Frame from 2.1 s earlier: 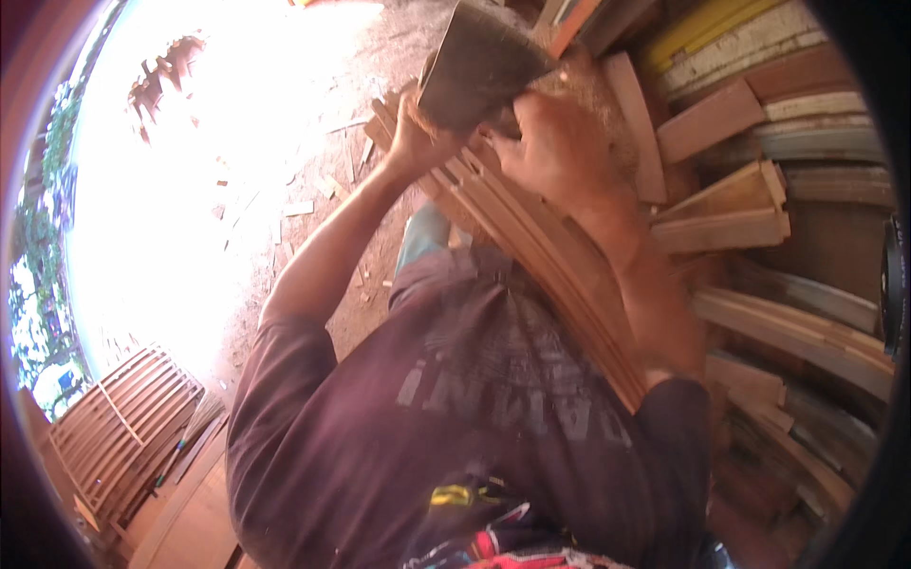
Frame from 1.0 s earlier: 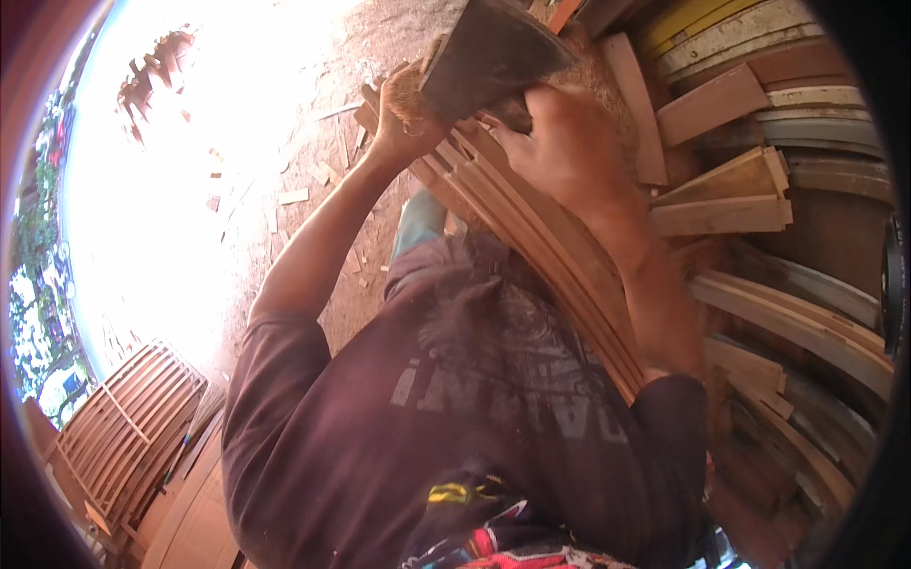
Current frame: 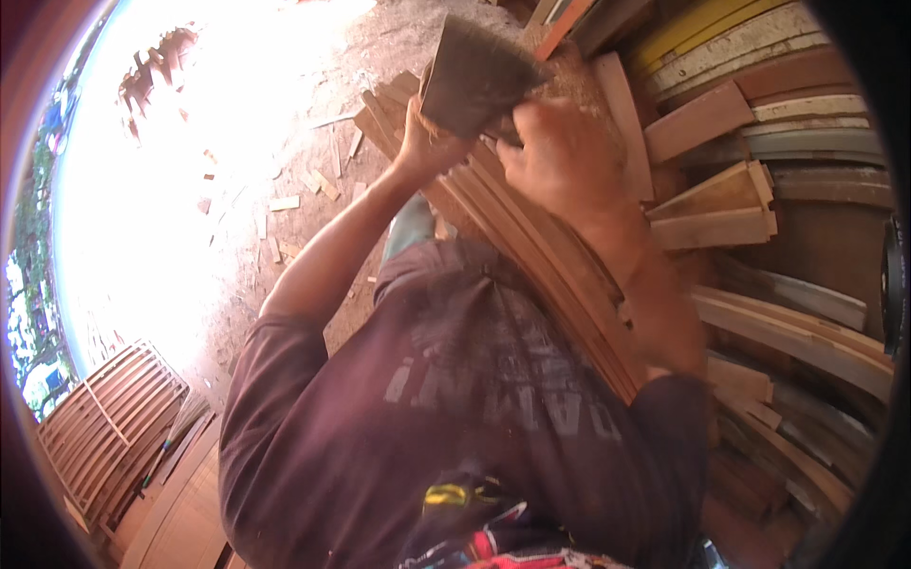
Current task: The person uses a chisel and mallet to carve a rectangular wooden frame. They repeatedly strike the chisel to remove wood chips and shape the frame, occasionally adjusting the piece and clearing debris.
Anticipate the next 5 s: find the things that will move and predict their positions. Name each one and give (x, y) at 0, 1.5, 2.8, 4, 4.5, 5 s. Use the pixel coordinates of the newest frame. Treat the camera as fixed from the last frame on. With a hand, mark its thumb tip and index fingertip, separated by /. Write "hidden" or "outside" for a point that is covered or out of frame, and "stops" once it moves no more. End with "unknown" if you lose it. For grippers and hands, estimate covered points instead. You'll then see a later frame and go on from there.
chisel with frayed wooden handle: (427, 125) (444, 110) (439, 61) (447, 95) (440, 124) (446, 98)
dark axe-head mallet: (478, 81) (522, 105) (577, 250) (597, 47) (525, 80) (588, 112)
left hand: (485, 115)/(483, 104) (487, 116)/(476, 113) (498, 62)/(475, 80) (489, 101)/(488, 84) (484, 128)/(483, 108) (506, 97)/(471, 121)
right hand: (500, 137)/(518, 125) (519, 157)/(528, 138) (544, 276)/(556, 280) (524, 101)/(548, 94) (512, 155)/(532, 140) (548, 158)/(557, 151)

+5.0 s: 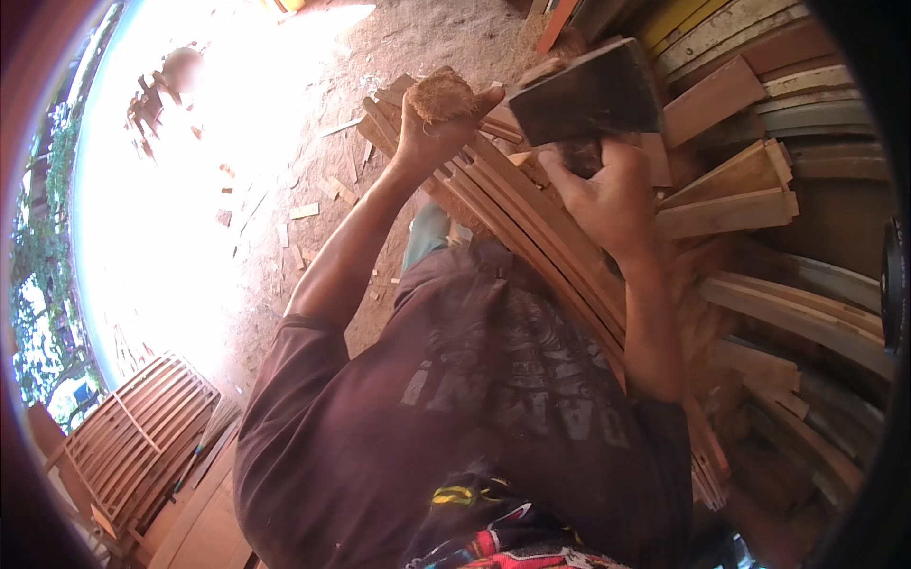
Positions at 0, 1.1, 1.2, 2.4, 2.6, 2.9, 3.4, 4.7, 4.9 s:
chisel with frayed wooden handle: (440, 98) (417, 62) (417, 63) (401, 86) (378, 46) (411, 57) (425, 65) (367, 67) (384, 54)
dark axe-head mallet: (584, 98) (588, 152) (588, 152) (502, 71) (568, 68) (565, 83) (576, 64) (509, 62) (563, 80)
left hand: (501, 90)/(469, 118) (478, 54)/(449, 84) (478, 55)/(449, 84) (441, 79)/(436, 74) (447, 39)/(428, 64) (467, 54)/(442, 78) (477, 65)/(461, 78) (423, 71)/(418, 76) (443, 52)/(425, 71)
right hand: (546, 151)/(556, 142) (548, 189)/(563, 200) (548, 189)/(563, 200) (496, 128)/(514, 119) (536, 124)/(547, 115) (538, 133)/(548, 127) (544, 109)/(557, 101) (508, 128)/(524, 117) (537, 135)/(548, 122)

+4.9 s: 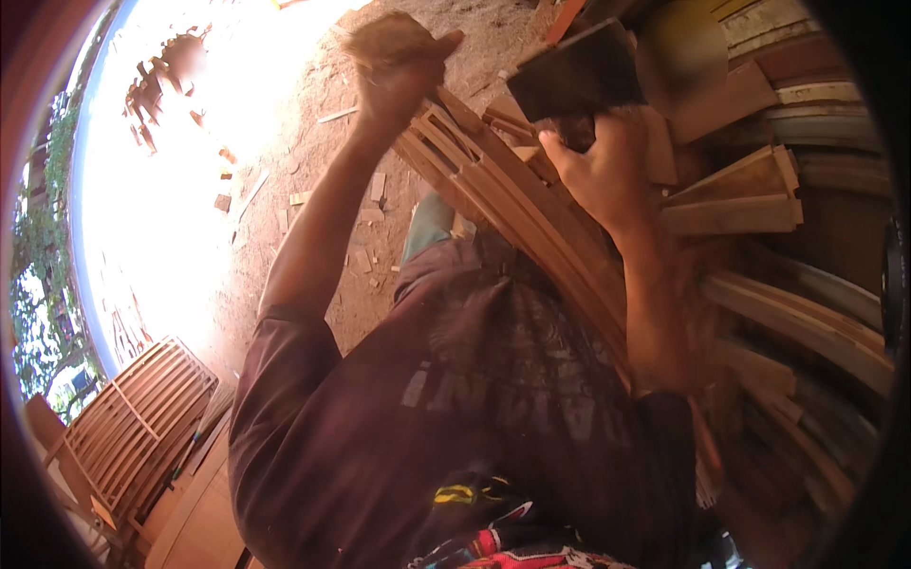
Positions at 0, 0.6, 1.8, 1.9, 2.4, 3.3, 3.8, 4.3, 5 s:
chisel with frayed wooden handle: (389, 44) (420, 115) (447, 107) (425, 123) (448, 107) (427, 48) (438, 56) (423, 94) (417, 44)
dark axe-head mallet: (576, 78) (466, 64) (601, 39) (470, 90) (595, 170) (579, 213) (667, 77) (475, 47) (565, 64)
left hand: (452, 43)/(432, 62) (475, 84)/(473, 77) (482, 109)/(483, 97) (479, 110)/(481, 103) (461, 92)/(449, 107) (485, 48)/(462, 65) (491, 56)/(472, 68) (478, 84)/(474, 67) (472, 46)/(455, 59)
right hand: (548, 133)/(559, 120) (499, 121)/(524, 113) (500, 121)/(517, 115) (500, 138)/(514, 131) (559, 208)/(569, 196) (550, 251)/(558, 236) (565, 115)/(589, 110) (488, 99)/(512, 82) (534, 119)/(546, 102)

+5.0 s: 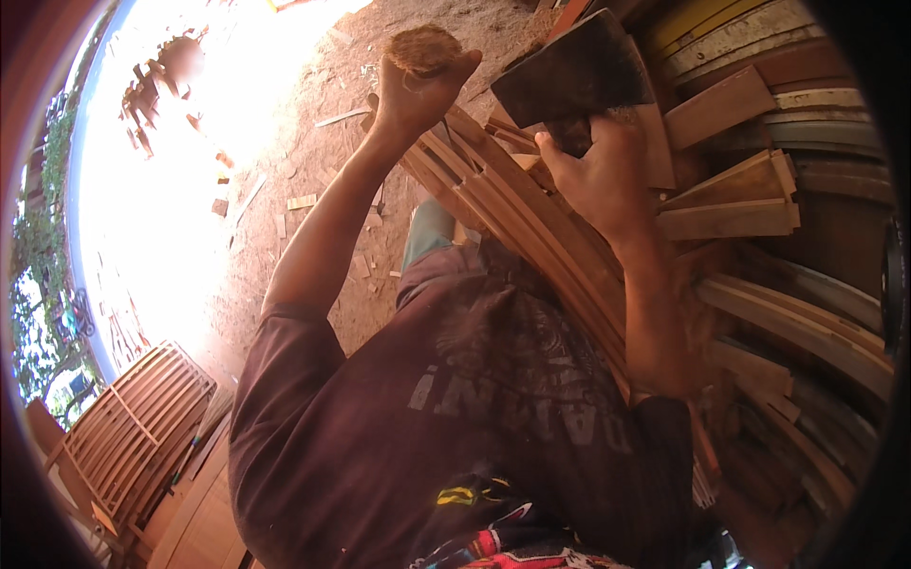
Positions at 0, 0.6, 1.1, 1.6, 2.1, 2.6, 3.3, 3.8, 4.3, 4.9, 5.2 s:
chisel with frayed wooden handle: (423, 53) (433, 55) (408, 66) (450, 98) (423, 110) (442, 123) (428, 87) (449, 90) (460, 111) (451, 143) (386, 74)
dark axe-head mallet: (572, 78) (588, 32) (557, 61) (610, 76) (498, 94) (614, 178) (605, 170) (604, 171) (643, 106) (488, 106) (565, 99)
left hand: (478, 56)/(461, 69) (479, 58)/(472, 63) (472, 71)/(458, 87) (506, 99)/(488, 109) (470, 103)/(464, 96) (518, 120)/(473, 139) (493, 77)/(476, 98) (510, 88)/(493, 94) (506, 116)/(505, 107) (505, 131)/(509, 118) (444, 62)/(438, 82)
right hand: (541, 133)/(553, 116) (534, 87)/(557, 77) (531, 126)/(550, 114) (563, 132)/(583, 121) (512, 156)/(528, 142) (575, 216)/(588, 218) (567, 214)/(580, 219) (565, 215)/(574, 213) (567, 156)/(590, 141) (507, 153)/(530, 137) (546, 157)/(565, 142)

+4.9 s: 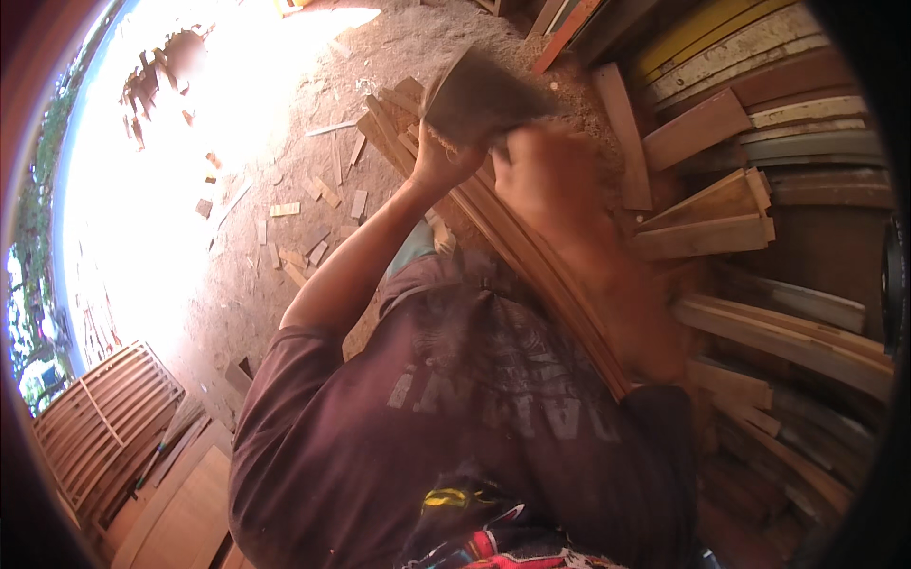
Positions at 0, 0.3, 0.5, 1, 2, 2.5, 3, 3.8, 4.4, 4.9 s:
chisel with frayed wooden handle: (443, 139) (389, 71) (436, 59) (455, 80) (428, 109) (431, 109) (438, 100) (422, 73) (416, 125) (419, 108)
dark axe-head mallet: (481, 98) (550, 97) (593, 107) (584, 131) (490, 75) (490, 73) (525, 91) (578, 168) (450, 71) (453, 58)
left hand: (493, 130)/(498, 118) (443, 64)/(435, 82) (492, 63)/(472, 81) (507, 82)/(488, 91) (484, 98)/(479, 104) (480, 114)/(480, 102) (476, 111)/(466, 116) (481, 77)/(452, 98) (465, 99)/(462, 89) (464, 99)/(460, 85)
right hand: (497, 140)/(518, 128) (532, 148)/(548, 136) (557, 160)/(571, 150) (552, 175)/(563, 166) (503, 119)/(527, 118) (508, 129)/(534, 118) (517, 143)/(542, 130) (547, 206)/(558, 207) (482, 127)/(502, 121) (479, 115)/(494, 105)

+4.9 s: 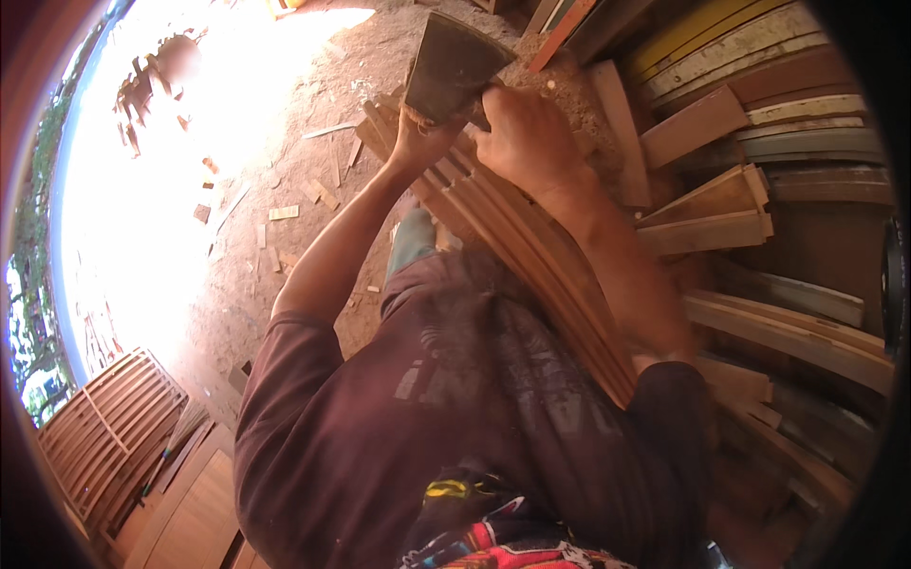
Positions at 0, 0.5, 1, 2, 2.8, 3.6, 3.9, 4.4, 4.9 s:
chisel with frayed wooden handle: (417, 117) (414, 113) (414, 125) (438, 120) (435, 147) (411, 41) (420, 67) (547, 188) (537, 190)
dark axe-head mallet: (453, 68) (468, 77) (548, 220) (556, 206) (476, 104) (573, 259) (574, 256) (594, 252) (623, 238)
left hand: (462, 106)/(458, 93) (474, 115)/(462, 116) (472, 126)/(449, 123) (495, 112)/(470, 135) (484, 132)/(481, 125) (477, 40)/(453, 65) (476, 68)/(453, 98) (544, 195)/(566, 168) (536, 198)/(551, 170)
right hand: (480, 126)/(494, 115) (477, 116)/(503, 109) (523, 255)/(534, 240) (528, 235)/(545, 225) (488, 143)/(513, 126) (539, 289)/(549, 277) (541, 286)/(551, 280) (553, 276)/(566, 275) (572, 252)/(583, 259)

